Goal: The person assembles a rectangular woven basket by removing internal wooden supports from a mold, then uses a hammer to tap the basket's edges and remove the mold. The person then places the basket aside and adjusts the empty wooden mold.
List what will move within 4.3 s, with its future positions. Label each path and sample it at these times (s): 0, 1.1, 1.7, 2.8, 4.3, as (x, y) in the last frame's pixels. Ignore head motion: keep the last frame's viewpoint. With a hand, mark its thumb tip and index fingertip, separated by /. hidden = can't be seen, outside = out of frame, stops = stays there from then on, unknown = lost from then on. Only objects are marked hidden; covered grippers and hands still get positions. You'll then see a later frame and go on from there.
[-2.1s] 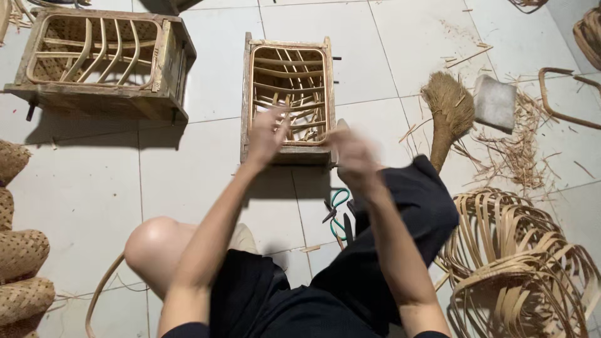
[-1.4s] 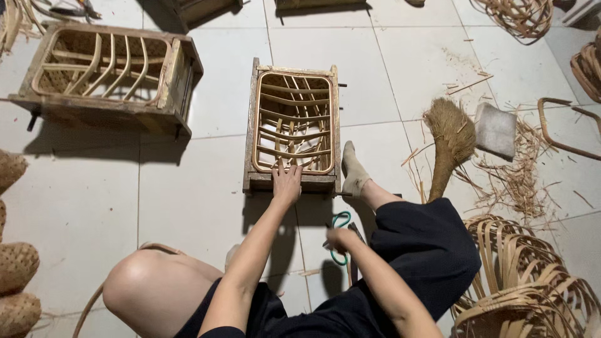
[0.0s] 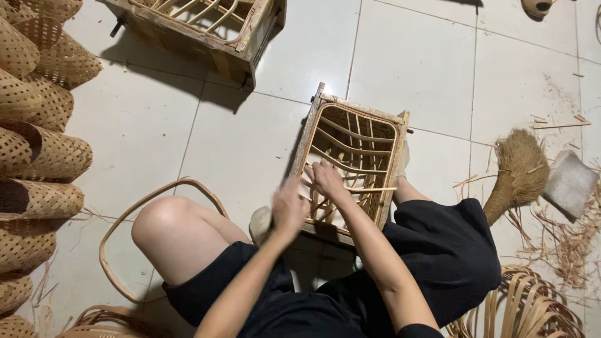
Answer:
large bundle of bamboo support strips: (352, 178) (346, 150) (349, 131) (368, 120) (386, 141)
left hand: (301, 202)/(299, 184) (298, 168)/(288, 150) stops
right hand: (304, 168)/(314, 167) (297, 159)/(305, 163) (301, 144)/(318, 148) (331, 126)/(323, 126) (358, 129)/(358, 128)

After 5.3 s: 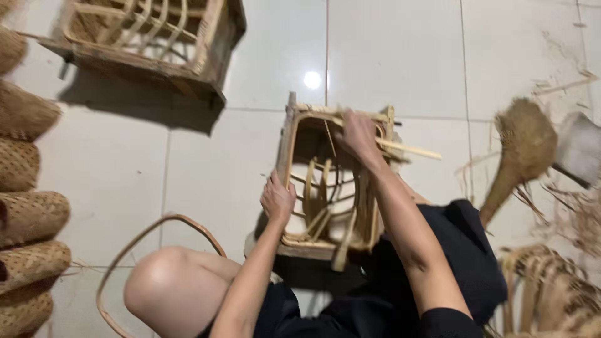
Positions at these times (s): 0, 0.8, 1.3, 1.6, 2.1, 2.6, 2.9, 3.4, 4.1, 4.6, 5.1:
wooden mold with woven basket: (333, 183) (334, 181) (335, 179) (331, 178) (332, 187) (332, 187) (332, 187) (323, 185) (324, 175) stops
large bundle of bamboo support strips: (380, 146) (361, 146) (364, 147) (360, 140) (321, 177) (294, 173) (252, 139) (337, 66) (247, 9) stops
pair of long bamboo support strips: (317, 191) (317, 191) (317, 191) (317, 191) (317, 191) (317, 191) (317, 191) (317, 191) (317, 191) (313, 189) (308, 180)
left hand: (288, 182)/(272, 168) (287, 183)/(273, 169) (287, 182)/(273, 169) (288, 183)/(270, 168) (337, 191)/(338, 188) (297, 159)/(300, 150) (270, 133)/(265, 125) (297, 145)/(276, 119) (299, 142)/(283, 113) (290, 166)/(284, 141) (284, 163)/(282, 139)
right hand: (341, 133)/(344, 120) (329, 133)/(331, 128) (330, 134)/(332, 130) (322, 127)/(330, 119) (306, 123)/(308, 130) (287, 152)/(303, 113) (294, 158)/(284, 123) (347, 91)/(352, 82) (286, 41)/(288, 28) (319, 156)/(324, 156) (305, 159)/(308, 155)

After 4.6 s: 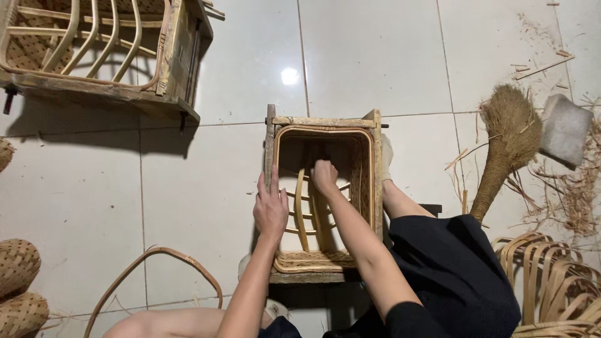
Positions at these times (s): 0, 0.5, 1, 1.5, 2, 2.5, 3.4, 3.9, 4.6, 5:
pair of long bamboo support strips: (310, 207) (304, 198) (402, 134) (404, 184) (422, 189) stops
bunch of short bamboo support strips: (308, 208) (308, 208) (308, 208) (308, 208) (312, 208) (318, 218) (312, 178) (353, 173) (433, 196) (433, 196)
left hand: (283, 191)/(273, 166) (277, 189)/(271, 165) (276, 187)/(269, 166) (272, 187)/(261, 169) (274, 186)/(263, 167) (274, 185)/(263, 166) (275, 187)/(264, 168) (297, 193)/(301, 172) (372, 260)/(353, 260) (303, 225)/(281, 210)
right hand: (312, 166)/(317, 166) (297, 171)/(301, 166) (391, 130)/(400, 103) (368, 163)/(368, 153) (302, 230)/(306, 227) (312, 221)/(309, 215) (305, 176)/(306, 173) (351, 175)/(348, 172) (357, 241)/(364, 232) (361, 264)/(362, 252)

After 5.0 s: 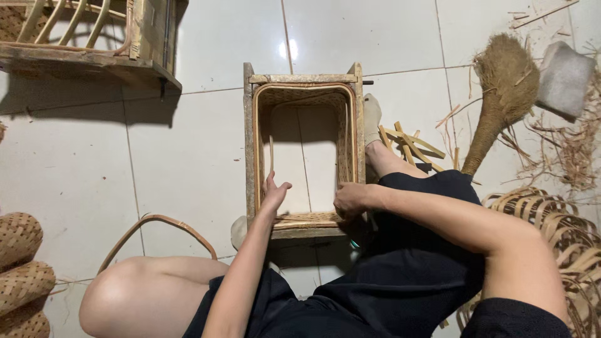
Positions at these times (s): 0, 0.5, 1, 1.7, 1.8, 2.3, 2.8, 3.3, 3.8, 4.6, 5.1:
wooden mold with woven basket: (304, 153) (304, 153) (304, 153) (304, 153) (304, 153) (278, 173) (285, 169) (283, 173) (285, 169) (283, 171) (290, 172)
thin bamboo hoop: (308, 155) (425, 77) (446, 146) stops
dark metal socket wrench: hidden hidden (395, 209) (379, 179) (376, 153) (337, 106) (353, 111) (357, 112) (356, 116) (355, 114) (362, 106)
left hand: (289, 185)/(269, 173) (245, 138)/(240, 118) (310, 255)/(309, 228) (282, 199)/(276, 186) (276, 132)/(274, 116) (228, 103)/(229, 108) (241, 99)/(239, 106) (240, 101)/(235, 111) (243, 101)/(237, 111) (242, 101)/(234, 110) (249, 98)/(238, 110)
right hand: (348, 220)/(349, 209) (450, 187)/(462, 175) (430, 200)/(438, 187) (367, 179)/(368, 173) (363, 155)/(369, 144) (329, 110)/(325, 104) (336, 112)/(337, 110) (342, 114)/(342, 112) (341, 116)/(341, 114) (336, 118)/(335, 109) (343, 120)/(344, 106)

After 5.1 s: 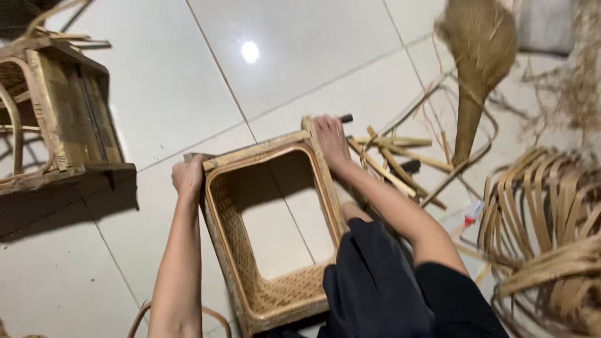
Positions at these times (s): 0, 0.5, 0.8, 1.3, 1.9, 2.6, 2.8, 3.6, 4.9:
wooden mold with woven basket: (275, 230) (279, 230) (277, 222) (276, 225) (276, 226) (277, 225) (276, 225) (278, 230) (291, 225)
dark metal socket wrench: (334, 122) (339, 121) (338, 113) (338, 121) (340, 118) (337, 115) (337, 116) (308, 108) (361, 177)
left hand: (205, 155)/(199, 167) (202, 153)/(190, 153) (200, 152)/(184, 150) (200, 153)/(180, 151) (201, 153)/(179, 150) (200, 155)/(181, 154) (198, 155)/(179, 154) (197, 157)/(195, 155) (252, 238)/(217, 213)
right hand: (319, 138)/(315, 120) (320, 113)/(317, 101) (319, 111)/(313, 103) (318, 112)/(314, 103) (321, 111)/(314, 100) (321, 106)/(315, 102) (321, 110)/(314, 107) (277, 118)/(268, 118) (343, 195)/(355, 152)

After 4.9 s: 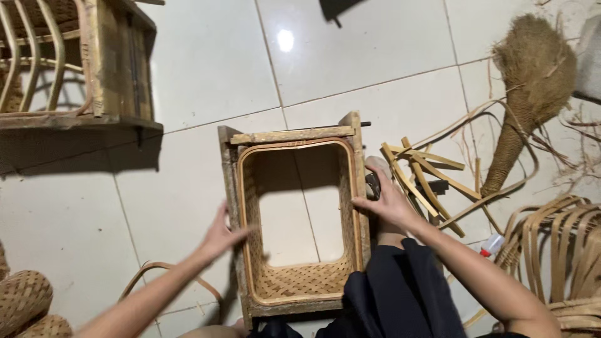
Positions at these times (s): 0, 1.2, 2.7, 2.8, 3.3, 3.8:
wooden mold with woven basket: (298, 221) (290, 141) (267, 139) (263, 141) (272, 151) (268, 146)
dark metal socket wrench: (374, 184) (422, 238) (376, 208) (375, 215) (375, 227) (380, 217)
left hand: (255, 228)/(223, 198) (253, 236)/(244, 221) (238, 248)/(230, 243) (239, 249)/(232, 243) (239, 254)/(225, 239) (239, 254)/(227, 236)
right hand: (353, 198)/(371, 159) (407, 240)/(414, 222) (354, 215)/(357, 210) (354, 212)/(349, 198) (363, 224)/(359, 210) (364, 216)/(358, 202)

